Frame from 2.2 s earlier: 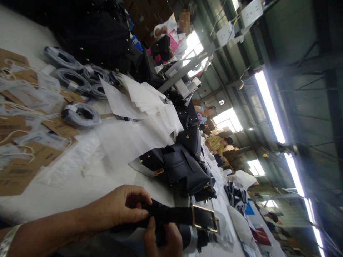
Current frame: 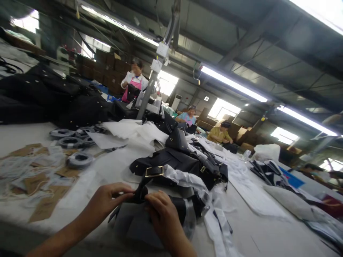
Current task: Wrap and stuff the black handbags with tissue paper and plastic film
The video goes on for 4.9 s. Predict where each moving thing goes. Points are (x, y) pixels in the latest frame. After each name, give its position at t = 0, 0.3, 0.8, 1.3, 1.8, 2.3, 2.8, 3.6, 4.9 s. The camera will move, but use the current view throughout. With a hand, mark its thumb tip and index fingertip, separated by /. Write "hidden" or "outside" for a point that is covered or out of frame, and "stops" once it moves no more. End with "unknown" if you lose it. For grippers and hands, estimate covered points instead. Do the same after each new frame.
black handbag with protective wrapping: (150, 218) (152, 216) (153, 212) (157, 214) (154, 215) (154, 214) stops
left hand: (136, 194)/(136, 195) (138, 188)/(140, 176) (151, 187)/(142, 186) (178, 173)/(173, 167) (159, 169)/(162, 163) (160, 173)/(159, 167) (148, 177)/(142, 176) (156, 183)/(159, 177) (152, 181)/(153, 170)
right hand: (148, 207)/(143, 197) (158, 211)/(158, 192) (167, 217)/(167, 198) (197, 176)/(177, 173) (186, 182)/(173, 169) (158, 189)/(154, 177) (199, 170)/(185, 161) (173, 196)/(170, 171) (203, 182)/(197, 172)

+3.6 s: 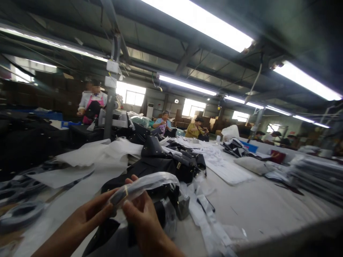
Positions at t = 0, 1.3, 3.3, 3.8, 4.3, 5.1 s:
black handbag with protective wrapping: (129, 232) (134, 230) (144, 215) stops
left hand: (113, 198)/(122, 190) (110, 197)/(115, 186) outside outside (23, 232)/(22, 236) outside
right hand: (126, 202)/(131, 180) (171, 177)/(164, 171) unknown

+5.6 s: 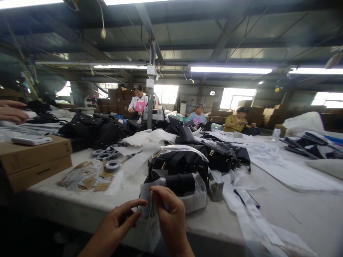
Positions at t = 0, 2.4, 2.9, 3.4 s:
hang tag with string and clear sleeve: (153, 228) (129, 213) (127, 200) (122, 207)
left hand: (142, 211)/(146, 203) (122, 186)/(128, 182) (114, 180)/(116, 179) (116, 184)/(114, 185)
right hand: (155, 194)/(149, 190) (137, 209)/(135, 191) unknown

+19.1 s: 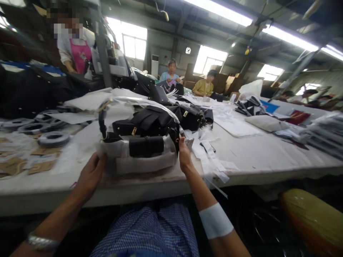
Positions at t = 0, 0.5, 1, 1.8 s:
black handbag with protective wrapping: (139, 151) (141, 151) (143, 154) (148, 156)
left hand: (108, 153)/(111, 152) (103, 152)/(109, 150) (101, 160)/(106, 153) (84, 138)/(91, 130)
right hand: (183, 137)/(176, 134) (176, 145)/(175, 143) (176, 142)/(175, 143) (177, 145)/(178, 144)

